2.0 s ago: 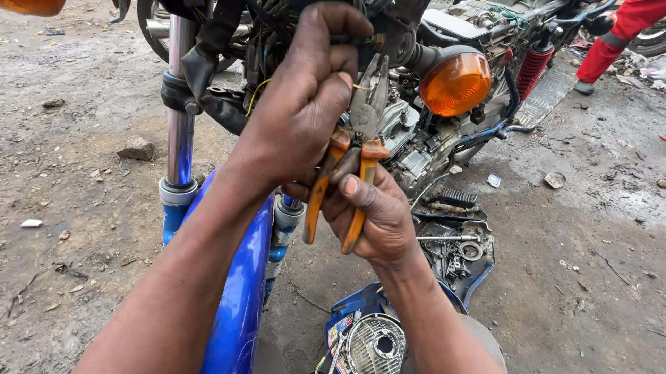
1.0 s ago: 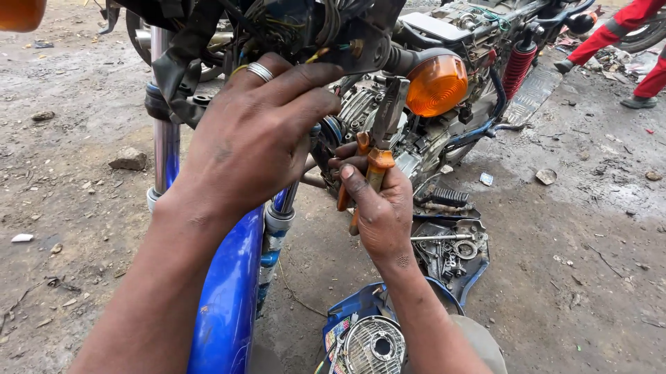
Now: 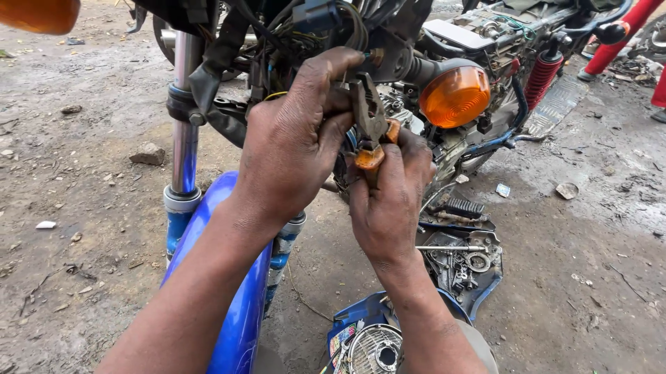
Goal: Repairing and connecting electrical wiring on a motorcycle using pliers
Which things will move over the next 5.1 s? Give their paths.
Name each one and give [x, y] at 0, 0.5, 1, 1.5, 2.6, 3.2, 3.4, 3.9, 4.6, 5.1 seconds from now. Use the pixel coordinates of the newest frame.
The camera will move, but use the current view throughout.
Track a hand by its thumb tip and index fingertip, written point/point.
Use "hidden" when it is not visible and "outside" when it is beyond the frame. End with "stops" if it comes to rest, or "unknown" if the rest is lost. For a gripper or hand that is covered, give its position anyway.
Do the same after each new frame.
orange-handled pliers: [375, 144] [372, 142] [372, 141] [368, 149] [363, 135] [419, 149] [404, 159] [384, 166] [364, 169] [356, 171]
black sleeved cable: hidden hidden hidden hidden hidden hidden hidden [267, 56] [187, 48] [128, 36]
thin red wire: hidden [374, 107] hidden hidden [358, 95] [314, 80] stops
left hand: [344, 117]/[356, 57] [341, 103]/[346, 53] [335, 116]/[357, 58] [347, 110]/[364, 43] [339, 92]/[357, 44] [238, 65]/[279, 34] [286, 75]/[282, 33] [238, 74]/[234, 20] [201, 27]/[216, 58] [139, 39]/[190, 34]
right hand: [356, 165]/[373, 139] [355, 160]/[367, 137] [356, 158]/[368, 134] [343, 158]/[352, 166] [368, 173]/[340, 152] [400, 187]/[375, 179] [385, 190]/[368, 191] [364, 195]/[350, 168] [343, 193]/[333, 179] [337, 196]/[326, 173]

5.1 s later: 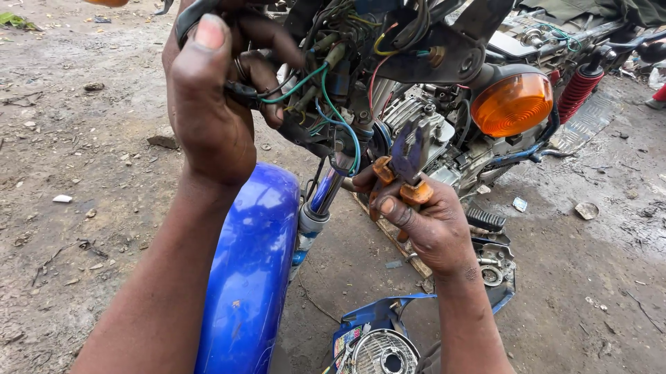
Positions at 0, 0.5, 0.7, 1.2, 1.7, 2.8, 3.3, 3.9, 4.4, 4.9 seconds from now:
orange-handled pliers: [404, 179] [352, 207] [345, 235] [323, 211] [334, 191] [346, 196] [349, 198] stops
black sleeved cable: [193, 18] outside [219, 4] [346, 41] [346, 41] [346, 41] [346, 41] [346, 41] [367, 37] [318, 44]
left hand: [216, 21]/[260, 20] [230, 33]/[278, 3] [235, 31]/[281, 0] [124, 10]/[242, 30] [151, 11]/[248, 50] [179, 47]/[225, 67] [95, 59]/[109, 57] [262, 83]/[264, 64] [358, 65]/[362, 54] [327, 46]/[345, 5]
right hand: [382, 204]/[368, 178] [339, 230]/[342, 221] [335, 254]/[355, 249] [310, 234]/[335, 234] [317, 212]/[310, 204] [329, 211]/[328, 204] [331, 212]/[329, 204] [332, 211]/[328, 199] [333, 212]/[329, 197] [333, 212]/[328, 203]

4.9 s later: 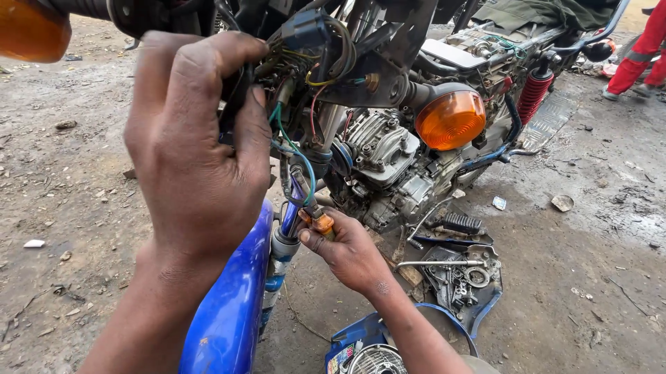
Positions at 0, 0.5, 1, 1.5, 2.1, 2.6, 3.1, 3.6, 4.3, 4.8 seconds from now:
orange-handled pliers: [317, 218] [319, 219] [319, 218] [333, 200] [331, 177] [329, 176] [332, 179] [340, 174] [334, 168] [331, 162]
blue connector with wires: [304, 31] hidden hidden hidden hidden hidden hidden hidden hidden [274, 96]
left hand: [249, 88]/[256, 52] [351, 70]/[351, 38] [303, 98]/[317, 52] [292, 108]/[309, 64] [297, 110]/[315, 61] [292, 122]/[307, 80] [297, 124]/[311, 93] [294, 97]/[305, 66] [298, 107]/[311, 65] [291, 110]/[288, 53]
right hand: [300, 234]/[296, 225] [301, 233]/[297, 223] [303, 232]/[300, 229] [318, 216]/[307, 210] [318, 193]/[305, 197] [318, 193]/[304, 194] [315, 197]/[308, 190] [320, 183]/[340, 189] [312, 185]/[317, 197] [314, 183]/[309, 192]

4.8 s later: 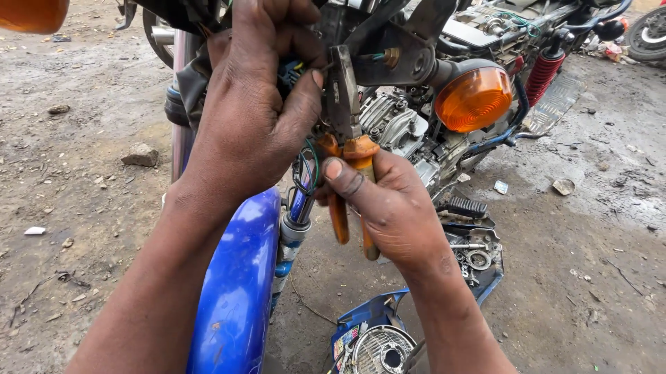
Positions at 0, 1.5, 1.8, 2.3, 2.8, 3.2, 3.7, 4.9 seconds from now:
orange-handled pliers: [349, 144] [365, 136] [366, 136] [366, 134] [363, 132] [376, 134] [374, 130] [392, 132]
blue connector with wires: [291, 73] [316, 92] [306, 94] [302, 87] [299, 84] [307, 87] [327, 110] hidden
left hand: [311, 88]/[310, 23] [330, 103]/outside [341, 101]/outside [328, 100]/outside [327, 100]/outside [337, 103]/[332, 36] [345, 114]/[359, 14] [338, 99]/outside
right hand: [331, 167]/[325, 176] [347, 159]/[357, 152] [337, 166]/[354, 158] [346, 179]/[347, 179] [358, 183]/[339, 165] [350, 162]/[365, 157] [357, 159]/[372, 138] [380, 172]/[357, 142]

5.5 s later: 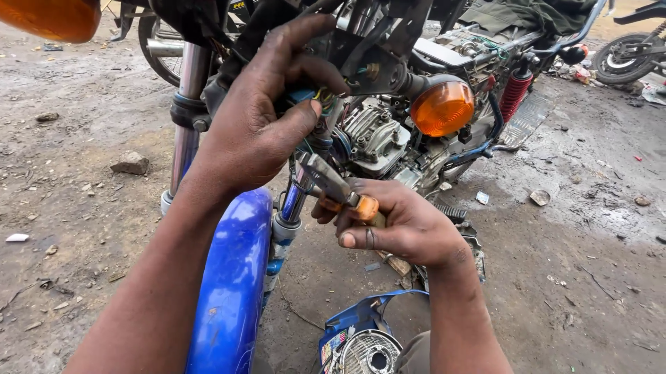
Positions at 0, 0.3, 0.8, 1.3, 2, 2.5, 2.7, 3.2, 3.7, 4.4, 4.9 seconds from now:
orange-handled pliers: [353, 202] [385, 180] [382, 157] [370, 131] [369, 124] [381, 132] [389, 127] [410, 121] [371, 165] [371, 154] [355, 153]
blue connector with wires: [302, 96] hidden hidden hidden hidden hidden hidden hidden hidden hidden [320, 114]
left hand: [308, 112]/[329, 24] [331, 79]/[343, 39] [338, 88]/[348, 84] [336, 90]/[350, 82] [350, 100]/[345, 94] [378, 95]/[375, 97] [364, 71]/[344, 95] [341, 75]/[328, 102] [334, 81]/[330, 61] [338, 98]/[354, 57] [327, 130]/[353, 61]
right hand: [343, 240]/[330, 222] [367, 213]/[362, 209] [359, 172]/[368, 175] [352, 157]/[373, 133] [358, 152]/[377, 125] [356, 154]/[363, 158] [359, 162]/[354, 154] [387, 170]/[372, 139] [354, 193]/[347, 182] [356, 187]/[348, 180] [347, 184]/[344, 169]

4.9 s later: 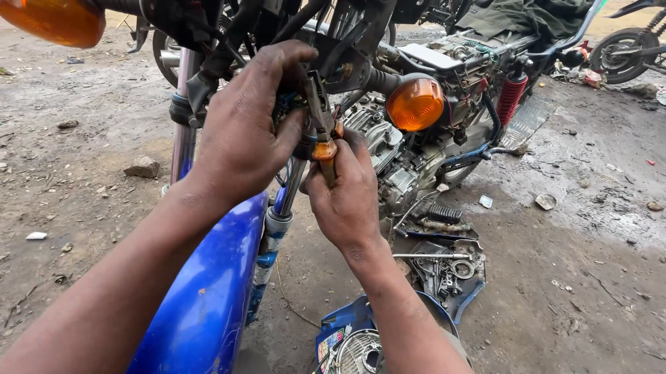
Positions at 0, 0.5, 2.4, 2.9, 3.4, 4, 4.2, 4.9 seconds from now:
orange-handled pliers: [326, 141] [326, 134] [350, 187] [363, 194] [334, 177] [328, 171] [332, 173] [311, 207]
blue connector with wires: [283, 102] [286, 103] [287, 96] hidden hidden hidden hidden [278, 70]
left hand: [293, 117]/[307, 54] [295, 115]/[303, 28] [311, 98]/[315, 99] unknown
right hand: [319, 170]/[316, 156] [318, 159]/[325, 139] [339, 206]/[327, 194] [340, 203]/[340, 204] [322, 199]/[315, 190] [317, 192]/[309, 177] [319, 193]/[310, 181] [299, 240]/[296, 235]

